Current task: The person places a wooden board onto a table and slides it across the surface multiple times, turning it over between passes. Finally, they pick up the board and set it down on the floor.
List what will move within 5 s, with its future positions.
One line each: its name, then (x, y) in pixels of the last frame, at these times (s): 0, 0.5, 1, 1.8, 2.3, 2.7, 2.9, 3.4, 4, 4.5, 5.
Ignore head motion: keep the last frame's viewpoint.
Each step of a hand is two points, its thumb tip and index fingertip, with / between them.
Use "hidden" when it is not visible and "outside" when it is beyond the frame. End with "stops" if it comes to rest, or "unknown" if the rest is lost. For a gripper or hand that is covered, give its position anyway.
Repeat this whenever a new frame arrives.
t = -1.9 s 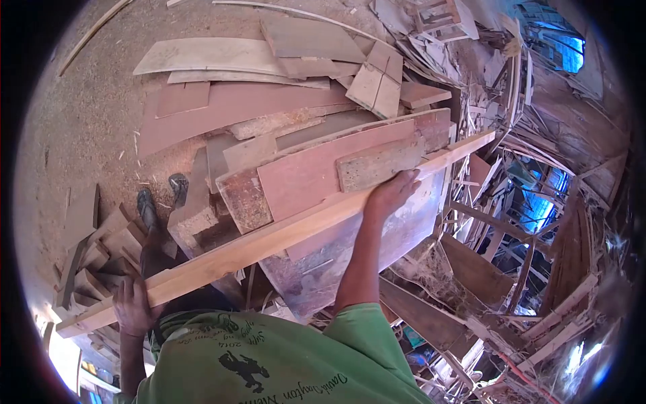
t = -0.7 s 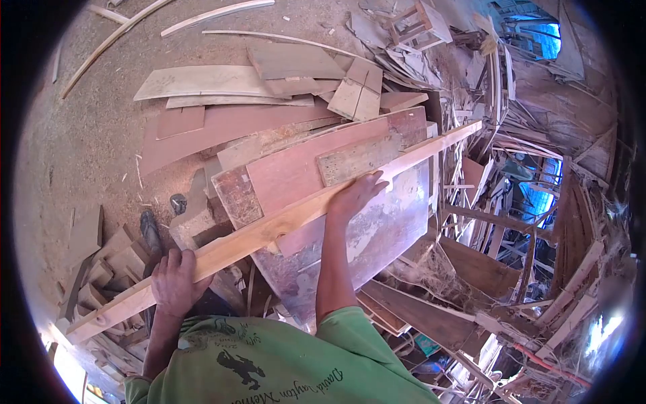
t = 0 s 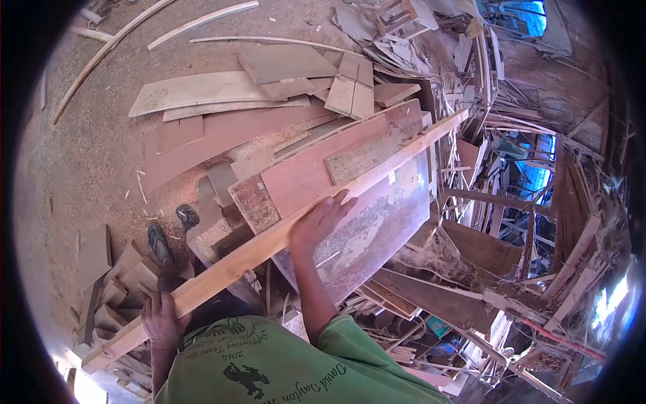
long wooden board: (288, 229) (300, 220) (317, 211) (302, 219) (323, 203) (337, 200) (342, 200) (336, 199) (347, 183) (392, 161) (416, 158)
left hand: (190, 312)/(167, 299) (243, 278)/(216, 254) (289, 248)/(273, 214) (210, 309)/(183, 270) (183, 314)/(159, 302) (240, 271)/(216, 261) (252, 268)/(226, 260) (251, 274)/(229, 250) (242, 274)/(229, 241) (334, 217)/(327, 183) (344, 225)/(337, 189)
right hand: (331, 200)/(347, 192) (380, 168)/(385, 164) (409, 150)/(409, 148) (376, 168)/(383, 165) (399, 154)/(401, 153) (430, 135)/(421, 131) (431, 133)/(422, 133) (359, 178)/(371, 174) (398, 156)/(393, 155) (437, 130)/(428, 129) (407, 140)/(417, 138)

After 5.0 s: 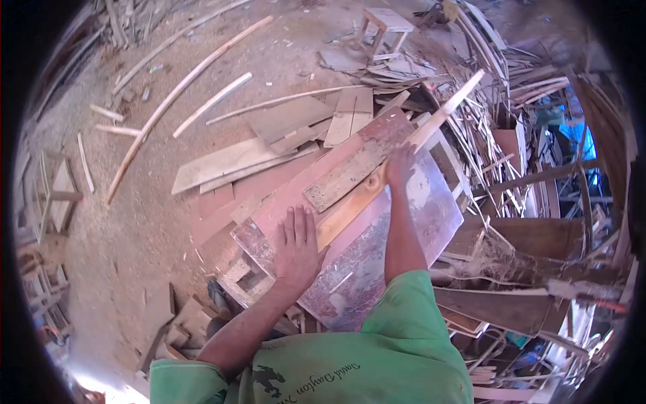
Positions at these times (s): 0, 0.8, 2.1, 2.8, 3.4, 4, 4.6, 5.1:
long wooden board: (396, 162) (381, 295) (143, 224) (93, 167) (95, 127) (99, 115) (186, 124) (186, 124)
left hand: (327, 245)/(306, 213) outside (108, 353)/(103, 346) (82, 326)/(83, 327) (52, 240)/(47, 241) (58, 212)/(55, 211) (73, 170)/(76, 174) (68, 142)/(70, 150)
right hand: (394, 149)/(407, 142) (388, 260)/(341, 229) (114, 276)/(122, 273) (94, 215)/(100, 216) (84, 162)/(88, 166) (137, 200)/(137, 208) (148, 146)/(149, 153) (139, 121)/(143, 126)

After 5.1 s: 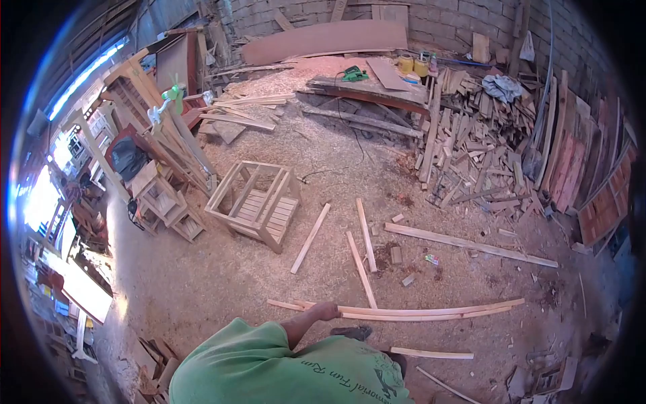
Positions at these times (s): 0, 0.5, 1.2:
left hand: (341, 316)/(333, 315) (360, 302)/(352, 301) (430, 307)/(419, 307)
right hand: (405, 395)/(402, 396) (428, 357)/(424, 358) (503, 349)/(498, 349)

